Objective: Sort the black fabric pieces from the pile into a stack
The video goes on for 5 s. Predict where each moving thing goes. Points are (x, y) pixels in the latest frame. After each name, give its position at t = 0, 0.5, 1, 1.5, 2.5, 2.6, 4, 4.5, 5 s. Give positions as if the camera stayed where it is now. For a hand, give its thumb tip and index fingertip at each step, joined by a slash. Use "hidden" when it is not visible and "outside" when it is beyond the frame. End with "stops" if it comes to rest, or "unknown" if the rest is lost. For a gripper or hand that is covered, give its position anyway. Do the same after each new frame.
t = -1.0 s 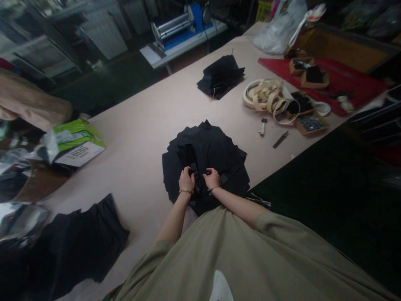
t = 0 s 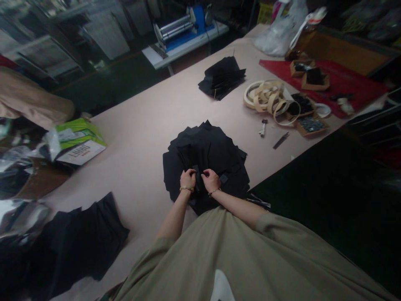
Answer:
bunch of black fabric pieces: (189, 166) (189, 166) (183, 170) (179, 171) (92, 234) (79, 242) (85, 239) stops
bunch of black fabric pieces: hidden hidden hidden hidden (189, 165) (189, 165) (176, 160) (182, 168) (182, 169)
right hand: (203, 174)/(203, 173) (198, 179)/(196, 177) (190, 177)/(193, 169) (187, 179)/(187, 171) (201, 173)/(203, 169) (202, 175)/(204, 170) (203, 177)/(203, 172) (198, 179)/(197, 173) (199, 178)/(200, 177)

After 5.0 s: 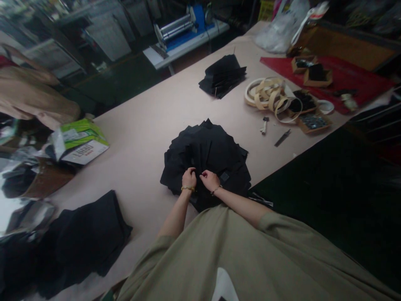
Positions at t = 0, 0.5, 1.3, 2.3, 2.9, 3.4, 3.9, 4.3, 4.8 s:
bunch of black fabric pieces: (183, 167) (186, 166) (189, 164) stops
left hand: (193, 172)/(195, 168) (194, 172)/(195, 169) (196, 173)/(198, 170) (194, 174)/(193, 165) (198, 171)/(195, 167) (195, 167)/(193, 167) (195, 169)/(195, 165) (197, 168)/(195, 166) (195, 169)/(189, 158)
right hand: (200, 176)/(201, 175) (201, 176)/(201, 173) (205, 176)/(205, 169) (199, 176)/(200, 170) (199, 174)/(199, 168) (196, 172)/(195, 167) (200, 173)/(203, 164) (198, 173)/(196, 168) (201, 170)/(206, 163)

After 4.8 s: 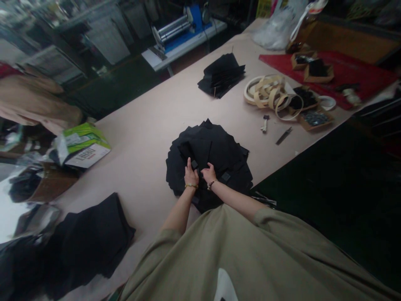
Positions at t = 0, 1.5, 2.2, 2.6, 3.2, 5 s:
bunch of black fabric pieces: (190, 162) (187, 163) (159, 171) (41, 229) (91, 240) (91, 240)
left hand: (196, 170)/(189, 159) (192, 170)/(189, 161) (155, 177)/(147, 168) (78, 221)/(72, 217) (200, 165)/(197, 163) (195, 168)/(195, 168)
right hand: (202, 171)/(207, 163) (200, 172)/(198, 169) (199, 177)/(199, 170) (205, 171)/(205, 166) (202, 172)/(199, 168) (200, 177)/(197, 174)

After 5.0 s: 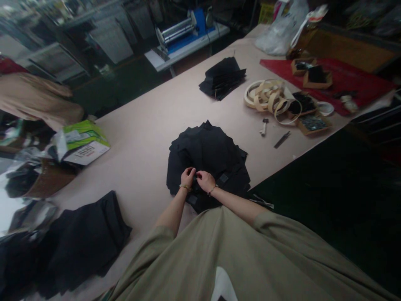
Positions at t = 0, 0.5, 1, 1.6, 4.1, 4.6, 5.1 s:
bunch of black fabric pieces: (188, 166) (188, 166) (187, 167) (188, 167) (140, 184) (168, 175) (103, 213)
black fabric piece: hidden hidden hidden hidden hidden (189, 165) (199, 175)
left hand: (193, 169)/(194, 168) (192, 171)/(187, 162) unknown
right hand: (198, 177)/(196, 174) (200, 173)/(203, 165) (198, 177)/(195, 171) (200, 173)/(201, 165) (166, 181)/(169, 177) (181, 167)/(185, 168) (200, 162)/(202, 166)

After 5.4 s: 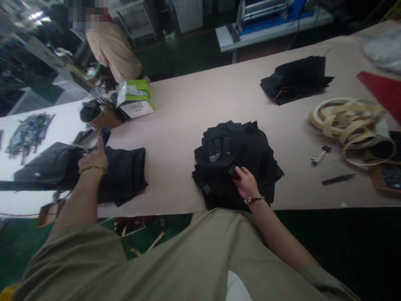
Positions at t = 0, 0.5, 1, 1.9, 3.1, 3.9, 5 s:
bunch of black fabric pieces: (108, 167) (113, 175) (113, 175) hidden hidden hidden hidden
black fabric piece: (222, 170) (222, 172) (153, 157) (111, 178) stops
bunch of black fabric pieces: hidden hidden (210, 163) (184, 173) (206, 163) (175, 170) (186, 171)
left hand: (109, 158)/(99, 145) (217, 175)/(219, 174) (141, 156)/(135, 149) (195, 176)/(196, 171) (201, 173)/(202, 171) (181, 174)/(184, 170) (184, 169)/(185, 160)
right hand: (234, 168)/(237, 170) (223, 175)/(224, 174) (226, 172)/(226, 169) (220, 161)/(226, 156) (206, 187)/(196, 173) (213, 159)/(214, 158) (229, 156)/(231, 159)

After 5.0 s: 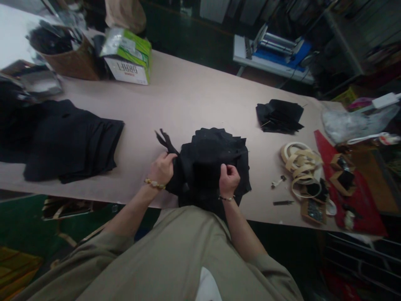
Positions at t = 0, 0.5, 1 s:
bunch of black fabric pieces: (175, 166) (132, 156) (84, 146)
right hand: (223, 165)/(222, 168) (203, 167)/(202, 166) (223, 159)/(230, 158)

